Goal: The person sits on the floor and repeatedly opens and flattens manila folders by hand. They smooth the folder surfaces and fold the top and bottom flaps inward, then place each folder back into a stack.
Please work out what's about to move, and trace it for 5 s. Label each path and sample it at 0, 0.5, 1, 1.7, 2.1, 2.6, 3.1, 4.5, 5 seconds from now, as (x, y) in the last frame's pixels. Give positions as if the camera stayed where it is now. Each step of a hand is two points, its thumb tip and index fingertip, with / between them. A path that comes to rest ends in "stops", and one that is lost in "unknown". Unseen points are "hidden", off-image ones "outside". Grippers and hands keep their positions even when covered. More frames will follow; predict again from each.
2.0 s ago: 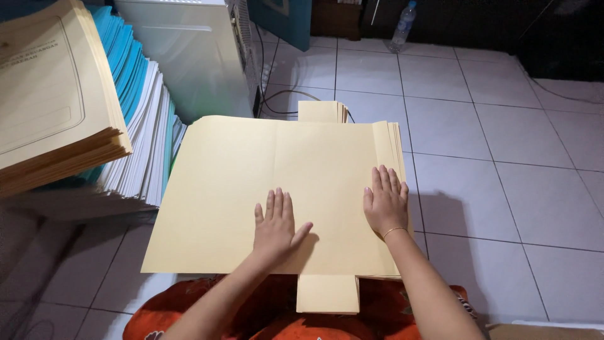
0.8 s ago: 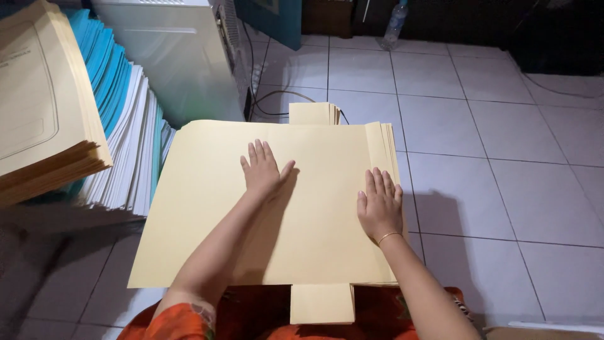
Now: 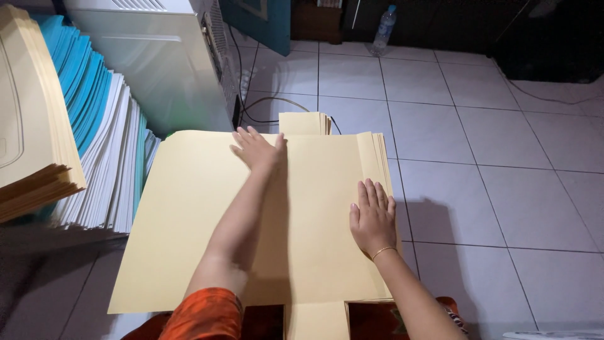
left hand: (282, 134)/(250, 130) (292, 147)/(273, 131) (288, 244)/(266, 214) (276, 253)/(273, 225) (173, 249)/(147, 237) (286, 263)/(280, 231) (244, 240)/(210, 223) (260, 260)/(230, 235) (298, 266)/(279, 234)
right hand: (354, 207)/(359, 185) (354, 206)/(359, 186) (358, 200)/(367, 193) (283, 254)/(280, 229) (376, 249)/(393, 230) (299, 259)/(296, 233) (327, 243)/(346, 222) (326, 264)/(349, 239) (306, 269)/(314, 240)

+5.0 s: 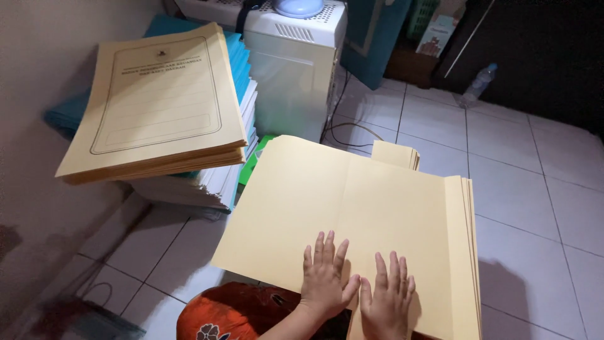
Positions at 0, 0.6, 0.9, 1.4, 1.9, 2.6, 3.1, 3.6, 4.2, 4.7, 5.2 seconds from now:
manila folder with printed cover: (159, 96) (159, 96) (160, 86) (256, 168) (383, 244) (397, 255) (345, 228) (345, 234) (350, 232) (342, 233) (346, 235)
left hand: (358, 276)/(347, 240) (280, 216)/(261, 191) (170, 140)/(131, 105) (229, 251)/(240, 234) (353, 317)/(356, 294) (340, 286)/(344, 281) (270, 283)/(272, 288) (301, 290)/(298, 291) (386, 248)/(357, 211) (387, 252)/(356, 212) (358, 235)/(349, 210)
right hand: (363, 282)/(379, 256) (321, 236)/(323, 214) (227, 144)/(220, 108) (348, 244)/(342, 241) outside/(431, 328) outside/(446, 316) outside/(468, 329) outside/(469, 326) (441, 322)/(457, 308) (429, 195)/(457, 192) (436, 304)/(471, 287)

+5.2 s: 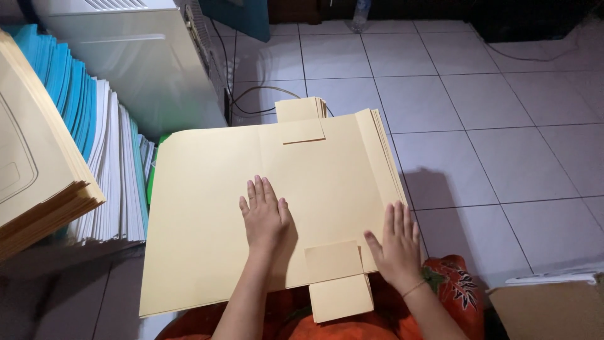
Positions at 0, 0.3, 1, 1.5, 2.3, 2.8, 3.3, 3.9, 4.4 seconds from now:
manila folder with printed cover: (274, 203) (273, 202) (269, 191) (272, 191) (267, 189) (267, 192) (270, 200) (271, 195) (271, 195)
left hand: (280, 201)/(264, 180) (285, 202)/(267, 181) (283, 193)/(264, 173) (285, 193)/(267, 173) (208, 317)/(202, 309) unknown
right hand: (365, 232)/(391, 204) (355, 202)/(380, 178) (356, 219)/(377, 191) (345, 177)/(361, 155) (374, 248)/(383, 217) (329, 142)/(349, 128) (387, 220)/(391, 197) (460, 269)/(462, 275) (438, 207)/(437, 215)

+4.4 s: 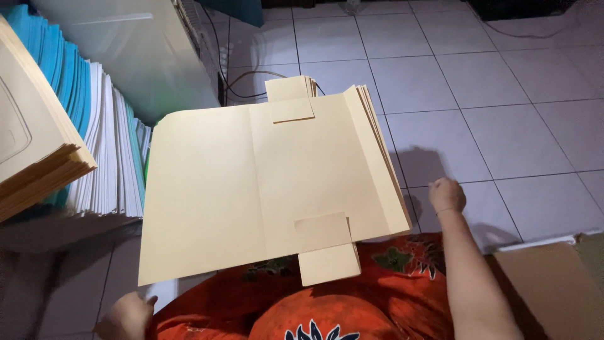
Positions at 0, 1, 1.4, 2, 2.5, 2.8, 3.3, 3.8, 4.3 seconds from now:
left hand: (155, 294)/(142, 308) (281, 174)/(257, 152) (281, 173)/(255, 152) (284, 173)/(257, 152) (282, 172)/(255, 152) (284, 174)/(256, 152) (284, 172)/(259, 152) (281, 172)/(255, 152) (277, 171)/(251, 151)
right hand: (431, 184)/(430, 192) (357, 198)/(373, 172) (326, 107)/(345, 93) (348, 164)/(361, 144) (341, 146)/(351, 127) (358, 195)/(366, 166) (334, 128)/(345, 109) (341, 243)/(351, 193) (282, 249)/(287, 210)

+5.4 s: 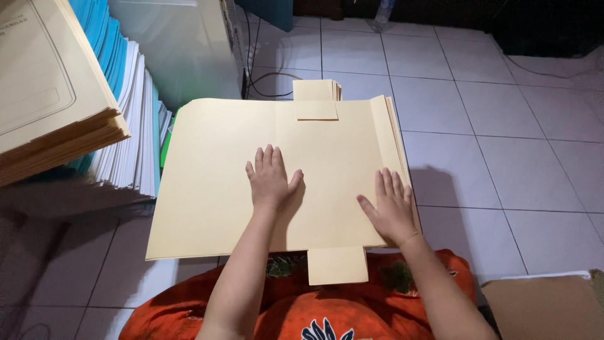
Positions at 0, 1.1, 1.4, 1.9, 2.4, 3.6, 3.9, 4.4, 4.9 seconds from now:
right hand: (356, 196)/(376, 173) (361, 189)/(386, 171) (345, 121)/(363, 108) (368, 235)/(385, 208) (348, 124)/(363, 109) (357, 232)/(384, 208) (303, 265)/(290, 240) (362, 185)/(372, 165) (351, 134)/(364, 119)

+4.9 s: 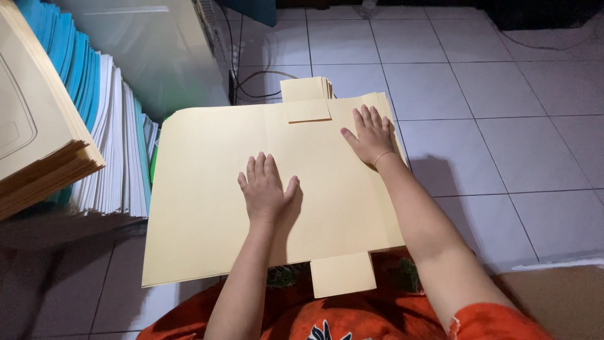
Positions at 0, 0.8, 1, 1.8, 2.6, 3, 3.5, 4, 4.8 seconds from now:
manila folder with printed cover: (274, 179) (274, 178) (274, 177) (273, 179) (272, 183) (270, 177) (263, 172) (259, 177) (260, 177)
left hand: (296, 180)/(270, 158) (296, 178)/(271, 157) (296, 179)/(270, 157) (296, 180)/(271, 159) (291, 177)/(266, 156) (283, 175)/(269, 160) (300, 179)/(267, 158) (290, 136)/(256, 114) (292, 223)/(265, 193)
right hand: (342, 128)/(355, 111) (340, 125)/(357, 107) (341, 130)/(356, 113) (339, 123)/(355, 104) (295, 256)/(289, 226) (328, 225)/(347, 197) (346, 180)/(358, 160) (345, 184)/(360, 158) (343, 184)/(359, 158)

